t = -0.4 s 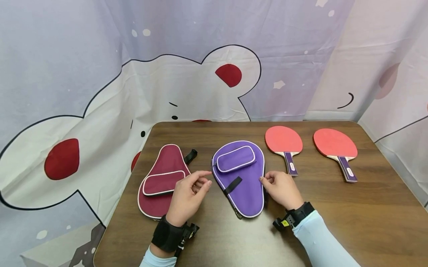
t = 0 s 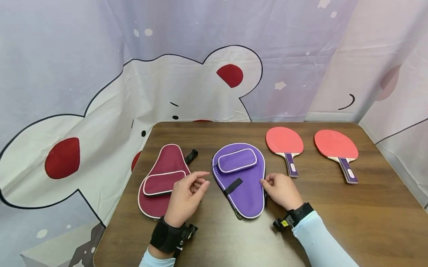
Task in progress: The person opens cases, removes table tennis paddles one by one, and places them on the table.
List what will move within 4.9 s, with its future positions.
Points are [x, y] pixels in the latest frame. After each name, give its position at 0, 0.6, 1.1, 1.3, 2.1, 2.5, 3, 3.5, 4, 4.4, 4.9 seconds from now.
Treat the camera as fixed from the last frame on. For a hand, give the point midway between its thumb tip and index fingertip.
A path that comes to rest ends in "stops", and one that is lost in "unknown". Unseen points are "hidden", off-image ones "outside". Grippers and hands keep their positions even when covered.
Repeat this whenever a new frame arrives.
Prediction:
purple paddle case: [239, 178] [239, 178] [239, 178] [239, 178] [239, 178] [239, 178] [239, 178] [233, 175] [203, 178] [166, 182] [163, 183]
maroon paddle case: [165, 182] [165, 182] [170, 183] [170, 183] [189, 181] [225, 186] [250, 182] [265, 180] [258, 179] [253, 175] [244, 171]
left hand: [211, 180] [204, 180] [170, 182] [166, 182] [185, 185] [223, 189] [233, 184] [230, 186] [193, 192] [157, 198] [154, 194]
right hand: [265, 185] [265, 187] [266, 182] [266, 182] [231, 184] [226, 188] [256, 184] [271, 181] [264, 179] [259, 175] [252, 171]

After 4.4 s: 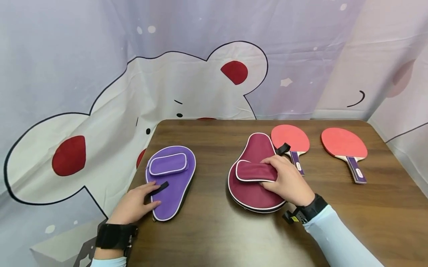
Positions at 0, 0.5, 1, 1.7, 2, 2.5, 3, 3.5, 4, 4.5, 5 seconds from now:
maroon paddle case: [257, 174] [248, 170] [251, 170] stops
left hand: [161, 196] [159, 192] [210, 180] [244, 171] [242, 171] [242, 172] [242, 173] [242, 174] stops
right hand: [263, 174] [256, 170] [268, 167] [282, 194] [285, 191] [284, 189] [284, 189] [283, 193] [282, 195] [280, 198] [276, 205]

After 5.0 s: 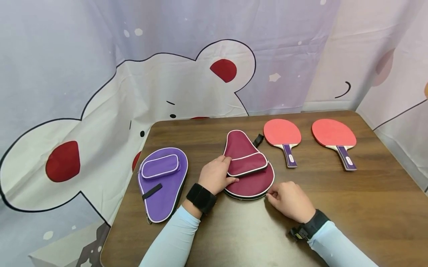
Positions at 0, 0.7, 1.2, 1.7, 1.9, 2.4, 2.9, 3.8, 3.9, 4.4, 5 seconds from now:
maroon paddle case: [247, 165] [246, 165] [245, 166] [240, 169] [239, 170] [239, 170] [239, 169] [239, 168] stops
left hand: [236, 172] [236, 173] [236, 176] [235, 185] [236, 190] [228, 180] [222, 173] stops
right hand: [270, 197] [257, 203] [258, 203] [273, 191] [276, 182] [277, 170] [277, 170] [277, 171] [277, 171] [276, 173] [273, 176]

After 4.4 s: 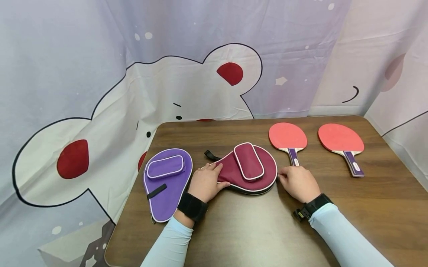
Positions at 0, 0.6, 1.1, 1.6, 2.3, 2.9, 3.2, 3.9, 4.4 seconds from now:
maroon paddle case: [242, 169] [242, 168] [240, 165] [239, 167] [238, 174] [240, 176] [240, 178] stops
left hand: [227, 175] [227, 175] [228, 177] [230, 186] [231, 195] [235, 165] [235, 162] [233, 164] [230, 165]
right hand: [280, 176] [277, 180] [272, 182] [263, 185] [266, 181] [268, 176] [267, 179] [264, 187] [264, 196]

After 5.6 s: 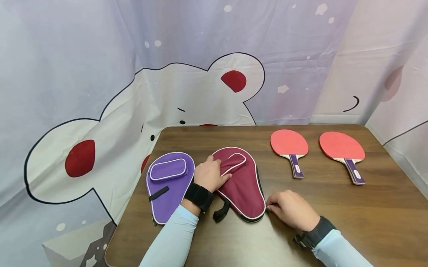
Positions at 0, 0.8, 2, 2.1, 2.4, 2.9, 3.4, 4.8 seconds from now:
left hand: [227, 170] [228, 179] [231, 177] [231, 177] [232, 178] [231, 181] [230, 176] [224, 180]
right hand: [269, 210] [277, 189] [278, 205] [276, 206] [274, 205] [272, 199] [275, 196] [276, 180]

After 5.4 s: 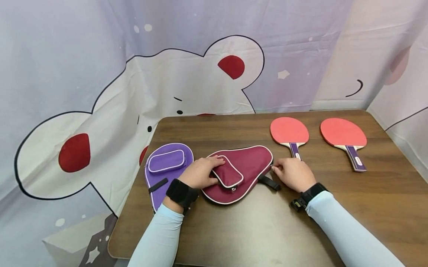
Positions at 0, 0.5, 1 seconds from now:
left hand: [223, 172] [230, 186] [238, 192]
right hand: [276, 170] [266, 145] [263, 148]

